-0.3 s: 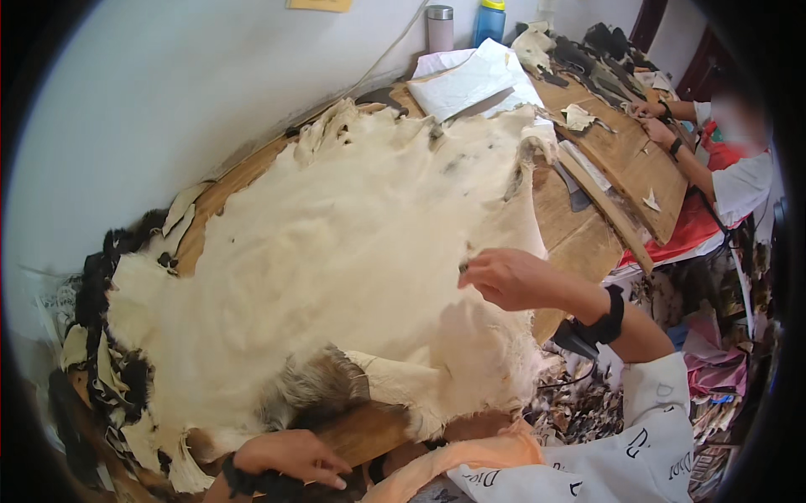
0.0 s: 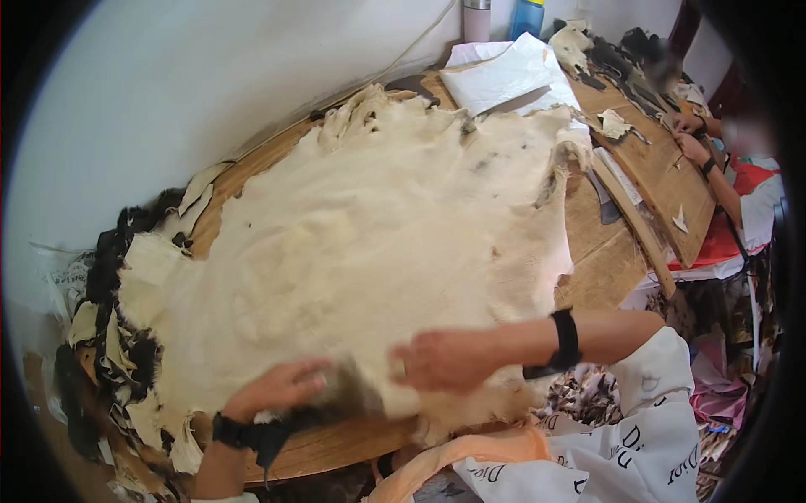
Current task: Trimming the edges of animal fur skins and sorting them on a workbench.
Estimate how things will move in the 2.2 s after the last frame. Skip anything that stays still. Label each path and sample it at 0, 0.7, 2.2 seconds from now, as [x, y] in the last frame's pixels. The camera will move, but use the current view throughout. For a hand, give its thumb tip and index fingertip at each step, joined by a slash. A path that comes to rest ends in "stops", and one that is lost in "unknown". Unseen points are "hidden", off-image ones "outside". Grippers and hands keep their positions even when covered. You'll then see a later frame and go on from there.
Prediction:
large cream fur hide: [359, 258] [369, 264] [381, 249]
white paper pattern sheets: [500, 77] [500, 77] [557, 24]
left hand: [319, 389]/[325, 383] [282, 285]/[274, 256] [283, 292]/[270, 267]
right hand: [437, 384]/[405, 384] [404, 234]/[400, 197] [588, 32]/[584, 36]

